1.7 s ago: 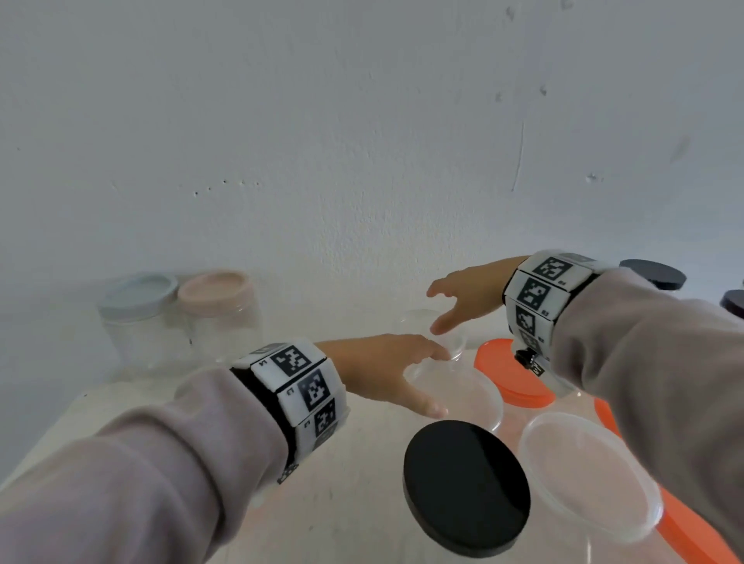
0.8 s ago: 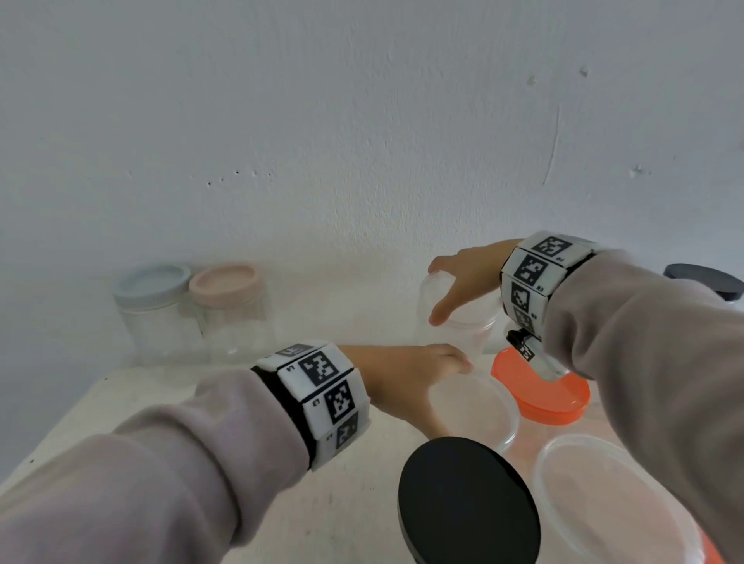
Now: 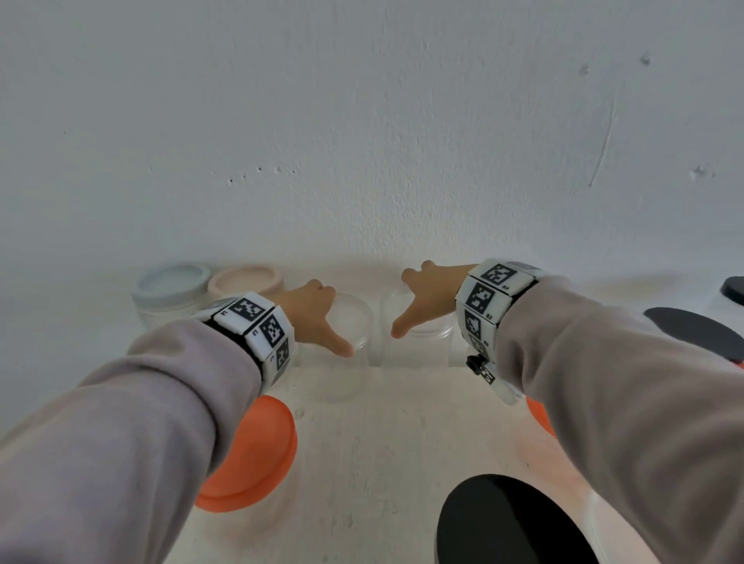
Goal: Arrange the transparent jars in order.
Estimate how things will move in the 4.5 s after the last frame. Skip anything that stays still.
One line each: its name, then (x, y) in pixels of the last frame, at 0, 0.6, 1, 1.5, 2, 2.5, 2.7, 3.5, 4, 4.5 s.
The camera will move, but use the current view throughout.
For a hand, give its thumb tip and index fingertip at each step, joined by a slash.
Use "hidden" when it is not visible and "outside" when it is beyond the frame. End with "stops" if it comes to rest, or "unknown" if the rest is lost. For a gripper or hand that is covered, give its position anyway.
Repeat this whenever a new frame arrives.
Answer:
small clear jar with clear lid: (418, 333) (400, 343) (406, 341) stops
large clear jar with clear lid: (616, 535) (616, 535) (616, 535) (616, 535) (616, 535) (616, 535) (616, 535) (616, 535) outside hidden
tall jar with black lid: (511, 533) (511, 533) (511, 533) (511, 533) (511, 533) (511, 533) outside outside outside hidden
small jar with orange lid: (246, 471) (246, 471) (246, 471) (246, 471) (400, 436) (465, 429) (465, 417) (497, 483) stops
left hand: (354, 351)/(332, 295) (346, 337)/(326, 300) (363, 330)/(353, 290) (294, 482)/(308, 371) (444, 446)/(442, 357) (495, 452)/(487, 381) (473, 430)/(478, 381) outside/(641, 441) outside/(677, 461) unknown
right hand: (391, 335)/(405, 284) (373, 333)/(388, 292) (404, 310)/(402, 266) (640, 552)/(564, 415) outside/(594, 459) outside/(544, 465) outside/(479, 475) outside outside unknown

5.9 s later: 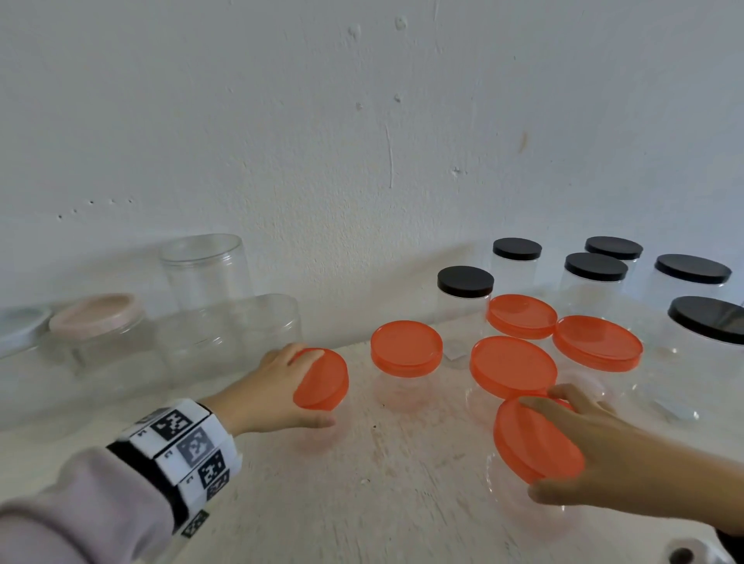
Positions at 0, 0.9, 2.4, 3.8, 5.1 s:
small jar with orange lid: (316, 398) (337, 402) (336, 400) (344, 358) (344, 327)
small jar with orange lid: (406, 367) (406, 367) (406, 367) (406, 342) (401, 310)
wide jar with orange lid: (535, 463) (337, 335) (333, 341) (332, 310) (329, 285)
wide jar with orange lid: (510, 386) (510, 386) (405, 306) (406, 293) (394, 270)
left hand: (339, 421)/(321, 345) (347, 405)/(303, 323) (350, 400)/(315, 340) (366, 360)/(316, 333) (364, 322)/(308, 318)
right hand: (524, 502)/(507, 391) (311, 345)/(331, 277) (379, 312)/(410, 269) (387, 351)/(429, 313) (381, 319)/(415, 294)

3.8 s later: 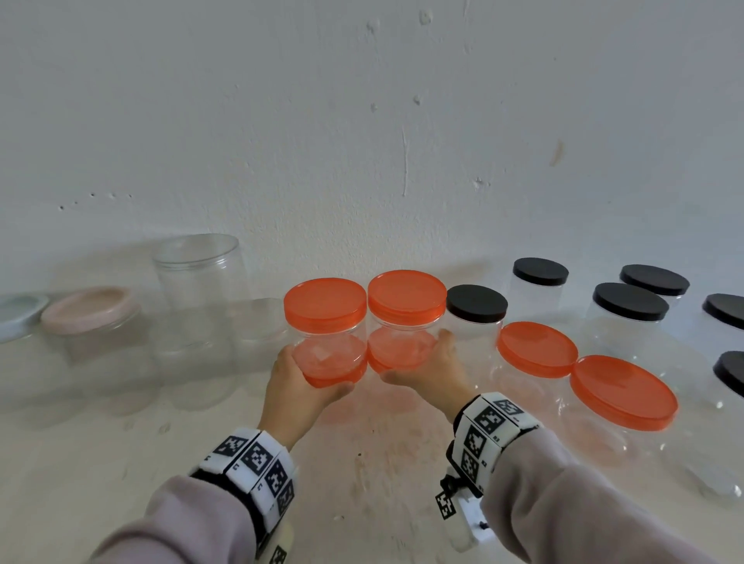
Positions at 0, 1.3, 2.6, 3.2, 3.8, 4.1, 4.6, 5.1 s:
small jar with orange lid: (331, 379) (335, 344) (368, 332) stops
small jar with orange lid: (401, 367) (400, 331) stops
wide jar with orange lid: (328, 323) (328, 296) (339, 292) stops
wide jar with orange lid: (406, 315) (399, 285) stops
small jar with orange lid: (532, 369) (532, 369) (532, 369) (532, 369) (532, 369) (532, 369) (540, 364) (541, 386)
wide jar with orange lid: (614, 413) (614, 413) (616, 398) (620, 399) (621, 397) (623, 396) (626, 398) (610, 319)
tall jar with black lid: (472, 335) (472, 335) (486, 321) (509, 293) (526, 291) (544, 291) (577, 283) (577, 283)
left hand: (357, 382)/(309, 346) (363, 337)/(305, 327) (509, 303)/(457, 262) (523, 285)/(478, 252) (538, 282)/(491, 256) (552, 285)/(504, 247) (553, 387)/(535, 328) (567, 402)/(495, 314)
right hand: (382, 374)/(434, 335) (382, 336)/(422, 311) (575, 388)/(589, 348) (578, 399)/(584, 354) (580, 402)/(585, 350) (581, 402)/(588, 349) (587, 409)/(595, 343) (572, 326)/(592, 251)

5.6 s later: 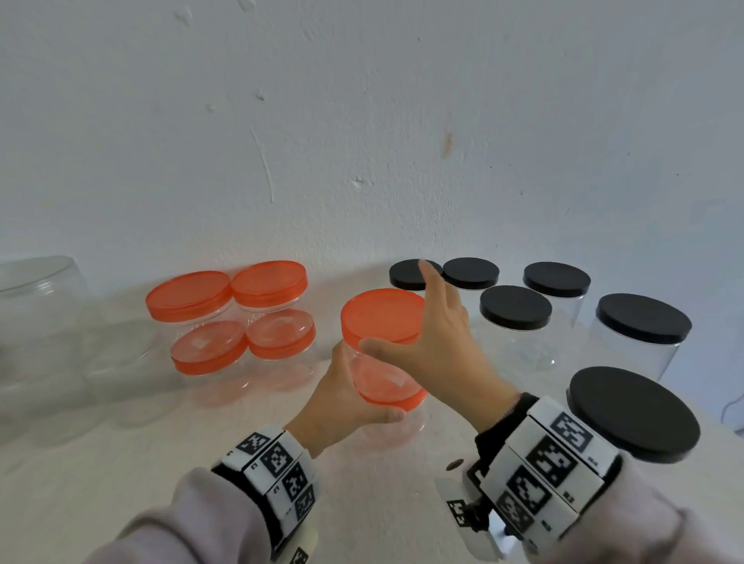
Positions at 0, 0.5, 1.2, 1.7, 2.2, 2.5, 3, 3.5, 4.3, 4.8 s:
tall jar with black lid: (625, 430) (625, 430) (620, 441) (613, 410) (601, 395) (596, 398) (600, 395) stops
small jar with orange lid: (387, 400) (361, 343) (370, 336) (381, 329) (421, 319) stops
wide jar with orange lid: (385, 340) (353, 298) (356, 290) (357, 286) (370, 273) stops
tall jar with black lid: (412, 281) (412, 281) (412, 281) (412, 281) (439, 298) (432, 299) (419, 298) (429, 271) stops
tall jar with black lid: (468, 291) (468, 291) (468, 291) (468, 291) (468, 291) (468, 291) (468, 291) (468, 291) (466, 286) (474, 266)
left hand: (405, 410)/(365, 342) (386, 343)/(314, 314) (380, 333)/(315, 334) (380, 330)/(320, 345) (447, 312)/(383, 302) (436, 309)/(384, 304) (416, 315)/(381, 310) (481, 265)/(460, 236) (472, 276)/(454, 255) (542, 313)/(528, 283)
right hand: (360, 340)/(418, 257) (410, 382)/(439, 300) (579, 420)/(558, 336) (592, 418)/(579, 338) (590, 387)/(576, 321) (571, 391)/(577, 328) (593, 393)/(577, 325) (591, 386)/(581, 319) (567, 382)/(599, 321) (572, 385)/(595, 322)

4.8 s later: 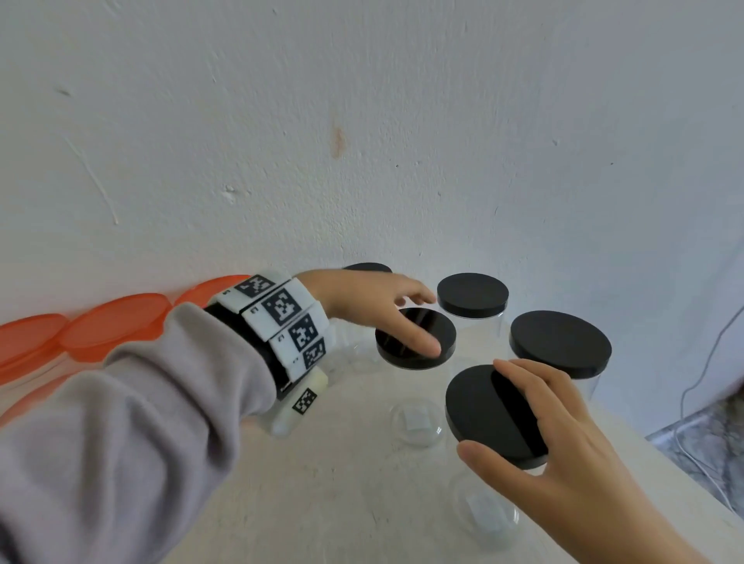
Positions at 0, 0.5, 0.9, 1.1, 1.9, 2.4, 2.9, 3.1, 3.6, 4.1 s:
tall jar with black lid: (493, 454) (449, 411) (386, 357) (380, 355) (393, 359) stops
tall jar with black lid: (416, 376) (357, 362) (320, 375) (319, 374) (327, 370) (333, 404) stops
tall jar with black lid: (471, 328) (471, 328) (471, 328) (471, 328) (471, 328) (471, 333) (486, 324) (477, 308) (439, 272) (429, 271)
tall jar with black lid: (558, 363) (558, 363) (558, 363) (558, 363) (558, 363) (548, 383) (545, 368) (529, 359) (465, 327) (455, 324)
left hand: (440, 347)/(436, 303) (372, 348)/(352, 313) (337, 356)/(302, 333) (338, 351)/(297, 337) (347, 338)/(300, 289) (471, 300)/(444, 258) (506, 305)/(460, 285) (493, 290)/(456, 271) (444, 275)/(424, 260) (427, 276)/(441, 254)
right hand: (452, 457)/(485, 365) (411, 406)/(453, 318) (354, 327)/(393, 293) (351, 326)/(384, 300) (382, 318)/(424, 255) (542, 365)/(568, 307) (530, 359)/(547, 294) (512, 350)/(529, 287) (443, 313)/(462, 273) (436, 313)/(447, 276)

